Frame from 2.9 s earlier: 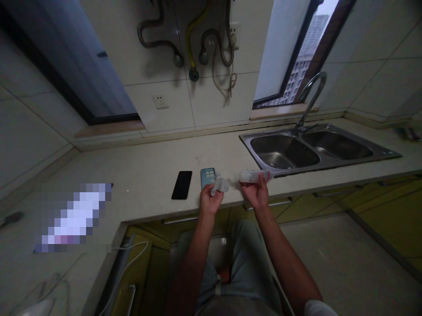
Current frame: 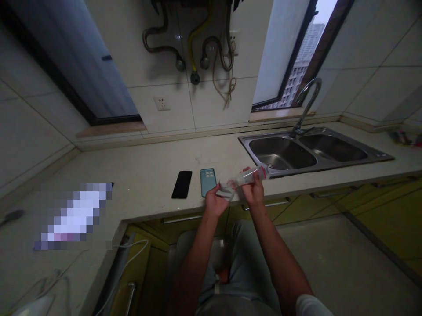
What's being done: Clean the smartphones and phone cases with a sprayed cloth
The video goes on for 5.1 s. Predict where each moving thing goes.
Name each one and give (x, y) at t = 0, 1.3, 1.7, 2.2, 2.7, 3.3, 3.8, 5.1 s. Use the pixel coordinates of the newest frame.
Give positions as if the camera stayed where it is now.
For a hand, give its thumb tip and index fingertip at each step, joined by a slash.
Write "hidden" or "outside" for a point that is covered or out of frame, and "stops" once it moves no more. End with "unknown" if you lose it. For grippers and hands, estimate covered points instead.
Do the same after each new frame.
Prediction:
clear plastic cup with pink band: (251, 176) hidden (250, 161) stops
small gray cleaning cloth: (226, 190) (220, 187) (221, 185) (223, 185) (229, 182) (230, 179) (203, 170) (210, 175)
left hand: (221, 183)/(224, 179) (216, 179)/(217, 177) (218, 176)/(219, 174) (210, 178)/(208, 174) (205, 180)/(205, 180) (204, 183)/(204, 172) (201, 170)/(215, 170) (201, 170)/(215, 174)

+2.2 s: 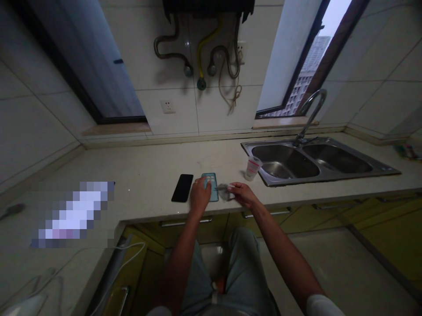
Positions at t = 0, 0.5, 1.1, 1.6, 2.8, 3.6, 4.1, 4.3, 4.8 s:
small gray cleaning cloth: (225, 190) (230, 187) (231, 185) (205, 174) (211, 180) (223, 169) (215, 162) (215, 174) (219, 184)
light blue phone case: (210, 186) (212, 186) (206, 183) (214, 192) (212, 186) (217, 171) stops
left hand: (212, 183)/(210, 178) (206, 184)/(207, 184) (205, 187)/(206, 176) (203, 174)/(217, 175) (203, 174)/(217, 179) (208, 161)/(221, 162) (208, 162)/(222, 163) (205, 162)/(219, 163) (208, 162)/(224, 166)
right hand: (229, 188)/(229, 187) (235, 187)/(235, 185) (236, 177)/(237, 178) (208, 179)/(205, 175) (205, 208)/(203, 189) (212, 186)/(215, 170) (209, 177)/(208, 165) (213, 190)/(208, 178) (225, 186)/(219, 187)

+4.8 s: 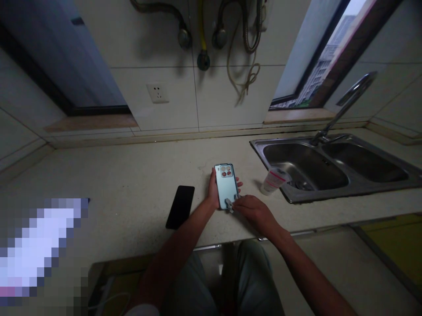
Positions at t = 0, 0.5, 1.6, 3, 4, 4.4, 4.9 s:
small gray cleaning cloth: (231, 205) (243, 174) (218, 203) (218, 195) (230, 180) (227, 180) (221, 203)
right hand: (239, 209)/(231, 209) (249, 176)/(250, 174) (227, 206)/(218, 201) (225, 208)/(213, 201) (231, 186)/(223, 180) (230, 190)/(220, 186) (226, 212)/(218, 213)

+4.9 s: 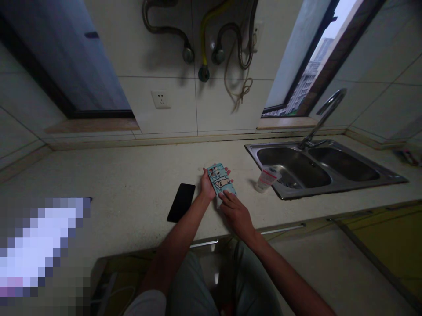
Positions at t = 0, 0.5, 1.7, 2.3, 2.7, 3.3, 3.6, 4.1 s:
small gray cleaning cloth: (220, 200) (215, 181) (220, 171) (229, 202) (228, 188) (217, 179) (219, 209) (240, 199)
light blue phone case: (221, 182) (217, 179) (226, 193) (225, 189) (222, 188) (224, 195) (222, 191) (232, 199)
left hand: (205, 168)/(220, 164) (211, 168)/(219, 170) (215, 168)/(227, 167) (211, 167)/(224, 168) (209, 167)/(222, 170) (212, 169)/(227, 173) (212, 168)/(225, 171) (227, 175)/(226, 176)
right hand: (225, 208)/(217, 209) (216, 190)/(211, 188) (220, 178)/(214, 179) (231, 207)/(227, 209) (230, 193)/(230, 194) (217, 183)/(214, 184) (222, 213)/(217, 214) (242, 200)/(240, 199)

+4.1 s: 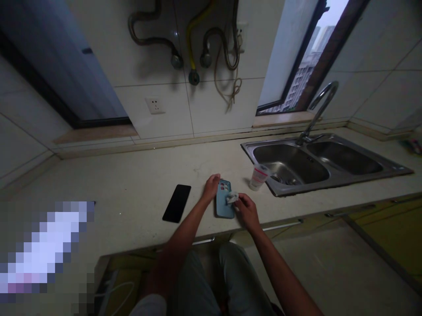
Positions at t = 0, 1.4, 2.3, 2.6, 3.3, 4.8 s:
small gray cleaning cloth: (232, 197) (230, 201) (212, 159) (198, 169) (197, 192) (196, 172)
white smartphone with black screen: (177, 203) (181, 190) (206, 181) (207, 187) (201, 177) (204, 183)
left hand: (220, 175)/(220, 176) (188, 187)/(183, 184) (194, 169)/(211, 170) (194, 171)/(212, 172) (191, 171)/(205, 169) (191, 171)/(209, 170)
right hand: (234, 198)/(232, 198) (232, 202)/(232, 201) (213, 159)/(209, 158) (201, 169)/(196, 167) (204, 202)/(197, 202) (199, 182)/(191, 183)

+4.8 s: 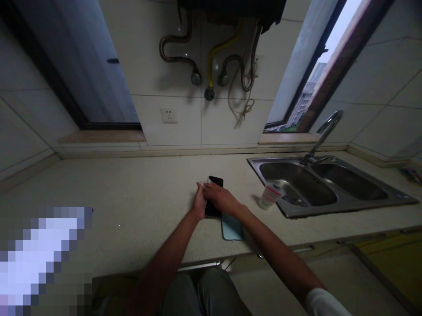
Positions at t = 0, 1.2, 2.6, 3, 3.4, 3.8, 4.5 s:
small gray cleaning cloth: (206, 184) (228, 191) (223, 197) (216, 184) (205, 188) (206, 211) (217, 182)
white smartphone with black screen: (214, 197) (215, 200) (217, 202) (219, 205) (217, 206) (214, 198) (218, 204)
left hand: (200, 183)/(219, 183) (206, 183)/(222, 184) (207, 185)/(224, 185) (210, 186)/(224, 186) (201, 183)/(221, 181) (200, 183)/(218, 181) (210, 186)/(223, 184)
right hand: (209, 196)/(200, 196) (232, 192)/(229, 189) (231, 199)/(223, 195) (223, 183)/(218, 181) (207, 193)/(203, 192) (210, 218)/(208, 216) (221, 185)/(214, 184)

